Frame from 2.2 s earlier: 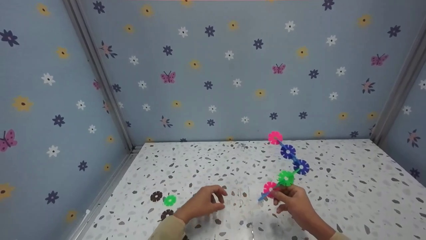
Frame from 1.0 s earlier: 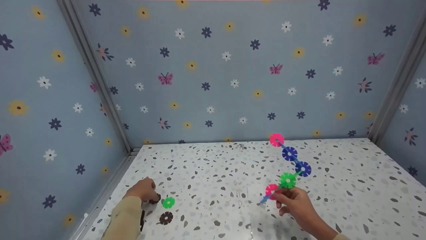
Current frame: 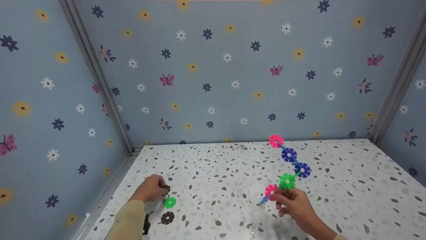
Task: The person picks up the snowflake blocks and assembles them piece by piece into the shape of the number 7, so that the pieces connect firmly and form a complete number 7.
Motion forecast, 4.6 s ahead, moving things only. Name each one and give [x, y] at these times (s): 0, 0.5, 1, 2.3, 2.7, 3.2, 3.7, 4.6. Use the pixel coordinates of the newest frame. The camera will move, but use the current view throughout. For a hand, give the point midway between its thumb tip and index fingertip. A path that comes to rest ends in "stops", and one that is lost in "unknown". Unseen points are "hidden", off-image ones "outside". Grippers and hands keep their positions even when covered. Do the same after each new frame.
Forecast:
brown snowflake block: [165, 189] [189, 185] [206, 190] [240, 199] [242, 200] [244, 203] [248, 201] [251, 202]
left hand: [162, 187] [187, 183] [204, 189] [234, 198] [237, 200] [239, 203] [242, 200] [233, 199]
right hand: [267, 190] [267, 189] [266, 186] [262, 185] [264, 188] [264, 190] [260, 190] [258, 191]

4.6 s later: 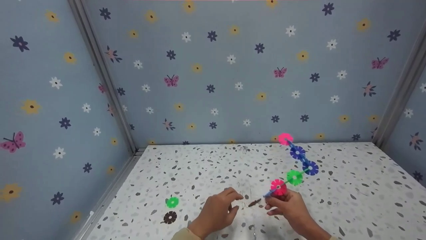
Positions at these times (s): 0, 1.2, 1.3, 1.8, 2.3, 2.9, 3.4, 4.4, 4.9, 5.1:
brown snowflake block: [254, 203] [263, 201] [262, 201] [261, 202] [261, 203] [259, 199] stops
green snowflake block: [172, 202] [172, 202] [172, 202] [174, 202] [176, 202] [202, 197] [222, 199] [242, 201] [244, 203] [247, 204]
left hand: [236, 200] [171, 198] [169, 199] [169, 199] [171, 200] [199, 196] [219, 198] [237, 200] [239, 201] [240, 201]

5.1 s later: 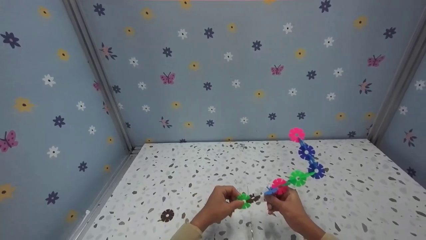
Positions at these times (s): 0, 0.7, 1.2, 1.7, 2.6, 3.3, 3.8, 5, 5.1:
brown snowflake block: [167, 215] [167, 215] [167, 215] [169, 215] [167, 217] [200, 208] [221, 205] [234, 205] [234, 206]
left hand: [238, 199] [236, 198] [194, 204] [164, 212] [163, 214] [196, 208] [219, 203] [229, 205] [230, 205]

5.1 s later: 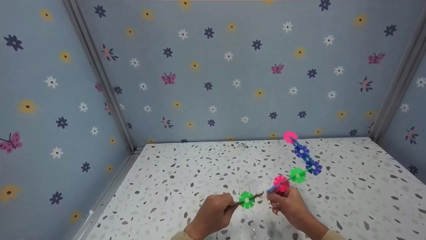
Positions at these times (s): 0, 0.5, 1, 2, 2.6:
multicolored snowflake block assembly: [298, 175] [298, 175] [280, 169] [257, 173] [253, 175]
brown snowflake block: [257, 195] [257, 196] [267, 214] [261, 208] [259, 206]
green snowflake block: [247, 200] [248, 201] [263, 225] [261, 218] [260, 215]
brown snowflake block: [236, 205] [238, 207] [260, 235] [262, 226] [261, 225]
left hand: [232, 204] [234, 206] [233, 193] [220, 159] [219, 163]

